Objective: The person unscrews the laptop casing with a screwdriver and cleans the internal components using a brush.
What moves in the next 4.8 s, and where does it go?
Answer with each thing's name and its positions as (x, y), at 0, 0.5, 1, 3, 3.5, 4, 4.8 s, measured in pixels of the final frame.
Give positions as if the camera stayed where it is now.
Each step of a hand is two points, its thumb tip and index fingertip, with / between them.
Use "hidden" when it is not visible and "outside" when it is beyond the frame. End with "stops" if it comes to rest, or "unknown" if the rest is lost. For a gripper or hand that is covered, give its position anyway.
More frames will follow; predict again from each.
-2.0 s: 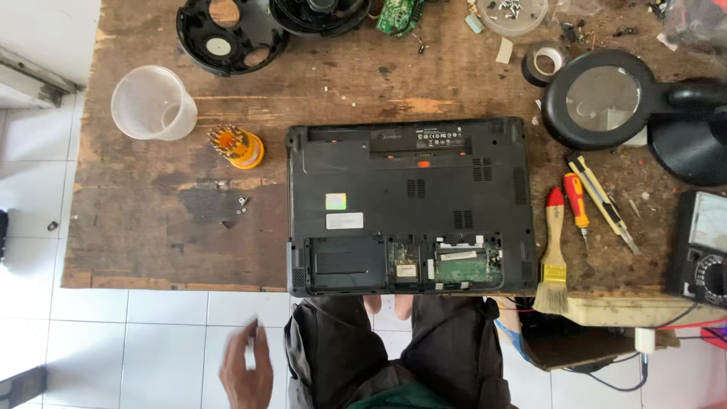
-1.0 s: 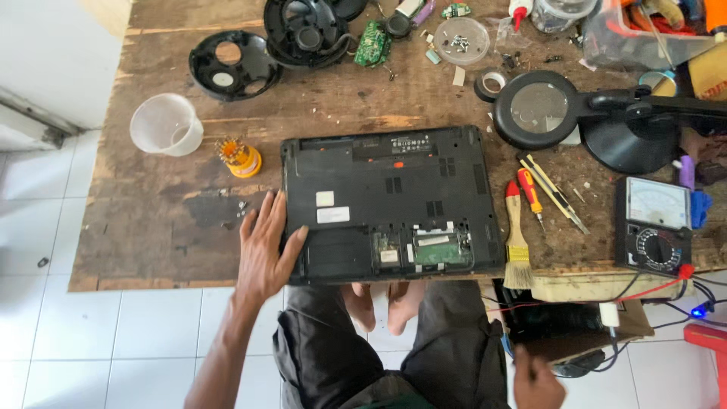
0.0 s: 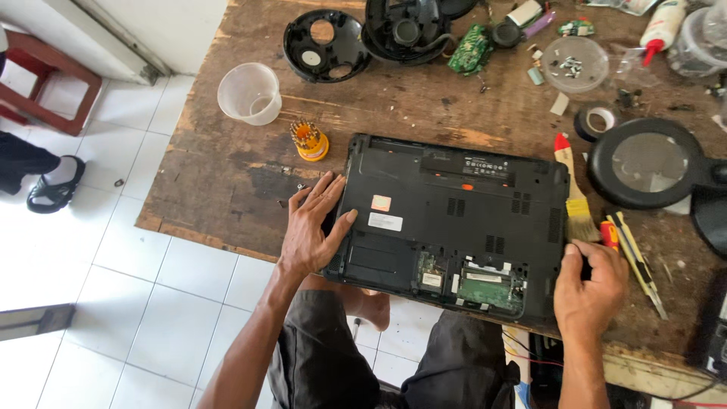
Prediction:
left hand: (353, 214)/(346, 179) (352, 211)/(346, 177) (346, 211)/(337, 177) (340, 206)/(337, 183) (338, 208)/(333, 182) (340, 209)/(344, 195) (352, 216)/(348, 181)

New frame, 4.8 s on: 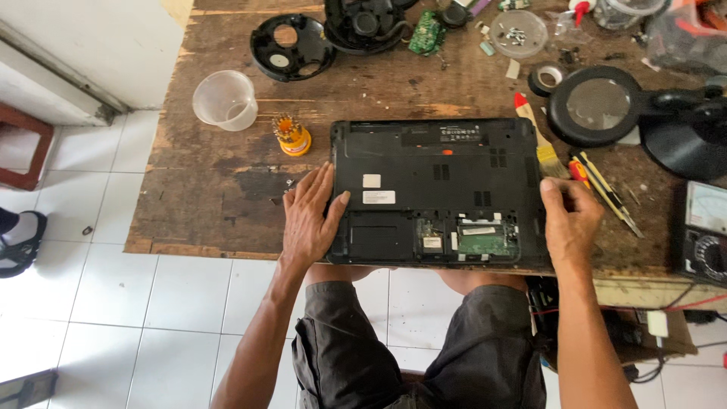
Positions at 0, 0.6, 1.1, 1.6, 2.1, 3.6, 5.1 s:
left hand: (345, 198)/(335, 167) (347, 195)/(334, 168) (346, 194)/(334, 168) (346, 194)/(335, 168) (346, 194)/(335, 168) (341, 195)/(331, 171) (265, 192)/(265, 176)

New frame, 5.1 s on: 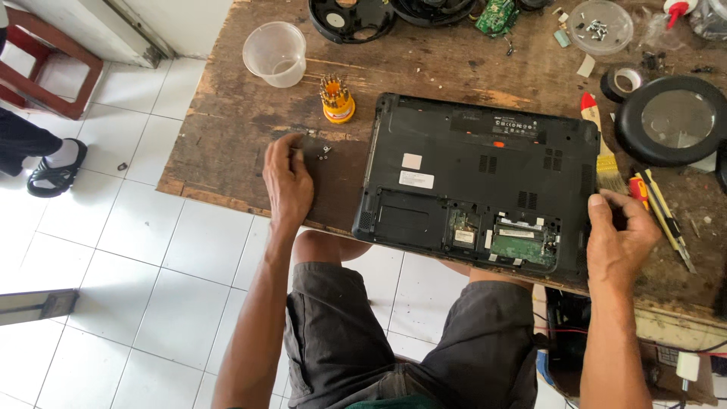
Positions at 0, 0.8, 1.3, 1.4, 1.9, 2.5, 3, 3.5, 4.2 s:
black laptop: (479, 186) (480, 185) (475, 183) (476, 184) (481, 187) (495, 184) (501, 176) (500, 175) (488, 163)
left hand: (300, 155)/(303, 138) (397, 192)/(372, 157) (398, 162)/(364, 143) (396, 170)/(362, 155) (400, 170)/(367, 160) (353, 147)/(375, 159) (341, 139)/(369, 146) (338, 138)/(366, 147) (344, 129)/(365, 137)
right hand: (598, 200)/(602, 193) (600, 202)/(600, 195) (592, 194)/(588, 202) (586, 194)/(586, 200) (577, 191)/(596, 191) (614, 212)/(647, 195) (674, 176)/(649, 166) (667, 188)/(648, 182) (645, 175)/(637, 167)

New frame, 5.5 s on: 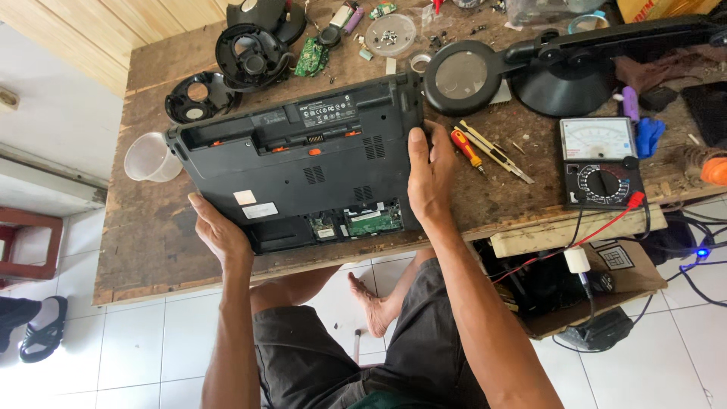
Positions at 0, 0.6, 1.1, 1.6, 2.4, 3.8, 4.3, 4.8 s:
black laptop: (307, 170) (319, 162) (329, 173) stops
left hand: (190, 189)/(229, 194) (224, 185)/(227, 188) (266, 192)/(250, 204) (256, 204)/(237, 197) (248, 208)/(238, 202) (246, 208)/(239, 200) (240, 215)/(233, 205) (219, 221)/(213, 216)
right hand: (419, 131)/(413, 125) (386, 126)/(407, 110) (380, 128)/(413, 119) (409, 149)/(417, 133) (413, 155)/(416, 149) (422, 152)/(420, 150) stops

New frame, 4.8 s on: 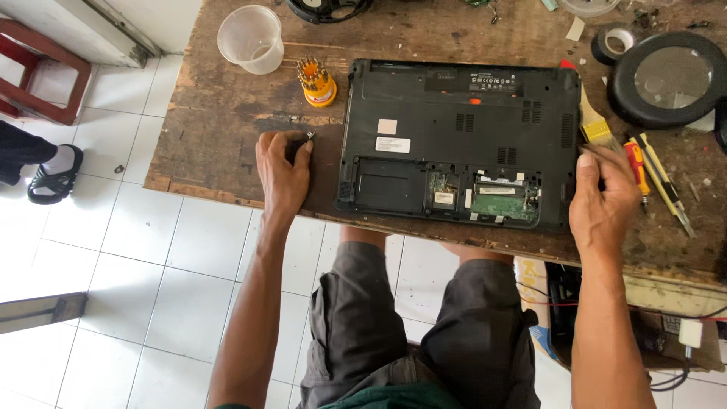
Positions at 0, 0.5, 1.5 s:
left hand: (307, 147)/(301, 138) (299, 129)/(297, 132) (299, 130)/(296, 127)

